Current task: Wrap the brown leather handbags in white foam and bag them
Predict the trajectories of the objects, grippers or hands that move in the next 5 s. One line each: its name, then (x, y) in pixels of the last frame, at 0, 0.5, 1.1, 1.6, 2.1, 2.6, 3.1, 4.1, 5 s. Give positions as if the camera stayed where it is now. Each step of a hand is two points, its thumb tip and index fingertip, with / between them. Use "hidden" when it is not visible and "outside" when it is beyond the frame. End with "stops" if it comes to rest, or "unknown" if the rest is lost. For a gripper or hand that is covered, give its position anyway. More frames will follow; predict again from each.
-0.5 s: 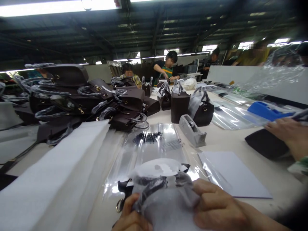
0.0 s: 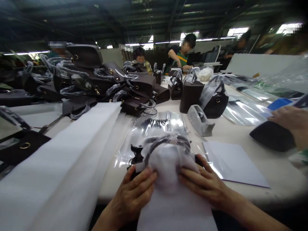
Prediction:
brown leather handbag: (166, 170) (165, 166) (157, 138) (158, 138) (159, 141) (157, 136) (157, 137) (150, 136) (154, 137)
white foam sheet: (172, 189) (170, 188) (158, 147) (157, 130) (159, 132) (159, 115) (159, 113) stops
left hand: (148, 190)/(155, 188) (146, 192)/(154, 187) (143, 143)/(145, 143) (145, 140)/(150, 134) (147, 145)/(149, 135) (162, 151)/(166, 144) (156, 152)/(159, 154) (158, 150)/(159, 145) (142, 154)/(142, 157)
right hand: (194, 182)/(181, 178) (192, 184)/(180, 179) (174, 136)/(167, 134) (167, 130)/(160, 122) (171, 132)/(166, 122) (183, 171)/(177, 171) (181, 152)/(179, 154) (168, 148)/(166, 148) (174, 150)/(173, 149)

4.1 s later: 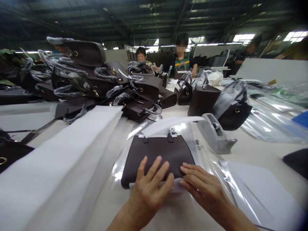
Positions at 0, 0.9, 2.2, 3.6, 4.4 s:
brown leather handbag: (158, 159) (164, 162) (166, 161) (164, 158) (167, 155)
white foam sheet: (166, 126) (168, 127) (170, 123) (164, 160) (166, 157)
left hand: (169, 183)/(171, 175) (147, 190)/(147, 195) (171, 184)/(176, 180) (169, 171)/(166, 160) (163, 184)/(170, 175)
right hand: (184, 180)/(181, 180) (193, 184)/(191, 183) (187, 119)/(189, 101) (203, 186)/(189, 180) (200, 187)/(190, 181)

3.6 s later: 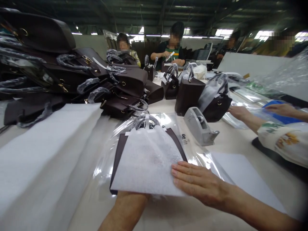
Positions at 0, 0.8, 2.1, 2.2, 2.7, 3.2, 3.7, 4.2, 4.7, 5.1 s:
brown leather handbag: (148, 162) (151, 158) (161, 156) (160, 156) (160, 158) (154, 156) (149, 154) (146, 154) (147, 152) (148, 159)
white foam sheet: (148, 164) (151, 160) (161, 155) (159, 156) (159, 157) (152, 155) (150, 152) (148, 153) (149, 152) (149, 157)
piece of clear tape: hidden hidden hidden hidden hidden hidden hidden (217, 132) (215, 139) (216, 143)
left hand: (155, 175)/(152, 162) (145, 197)/(151, 189) (169, 177)/(181, 167) (169, 176)/(180, 167) (171, 177)/(184, 169) (173, 179)/(181, 169) (173, 177)/(177, 171) (165, 177)/(175, 173) (164, 176)/(175, 172) (164, 175)/(173, 170)
right hand: (189, 188)/(175, 184) (187, 188)/(176, 183) (187, 169)/(194, 154) (187, 168)/(186, 159) (188, 165)/(187, 165) (193, 160)/(189, 154) (212, 120)/(210, 122) (223, 130)/(220, 132) (219, 135)/(217, 137) (220, 137)/(219, 140)

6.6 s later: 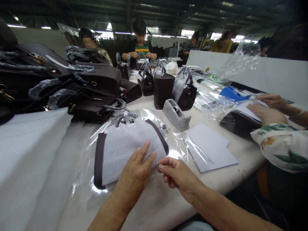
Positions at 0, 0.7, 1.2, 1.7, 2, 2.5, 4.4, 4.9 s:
brown leather handbag: (130, 153) (133, 151) (129, 151) (124, 156) (120, 158) (119, 159) hidden hidden
white foam sheet: (131, 151) (134, 150) (122, 150) (125, 152) (123, 149) (121, 154) hidden hidden
piece of clear tape: hidden hidden hidden hidden hidden hidden (183, 113) (191, 120)
left hand: (146, 164)/(155, 154) (146, 163)/(155, 153) (149, 168)/(154, 158) (103, 192)/(93, 195) (104, 193)/(101, 197) (100, 182)/(99, 186) unknown
right hand: (160, 167)/(161, 165) (163, 161)/(169, 162) (140, 138)/(130, 141) (114, 177)/(100, 173) (119, 166)/(109, 159) (122, 178)/(98, 184) (183, 108)/(183, 111) (195, 117)/(194, 120)

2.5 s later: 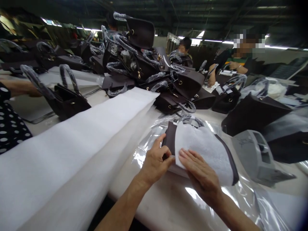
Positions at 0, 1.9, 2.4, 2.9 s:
piece of clear tape: hidden (280, 160) (297, 179) (279, 184)
right hand: (189, 169)/(180, 159) (287, 154)/(282, 156) outside/(304, 184) (289, 180)/(285, 181)

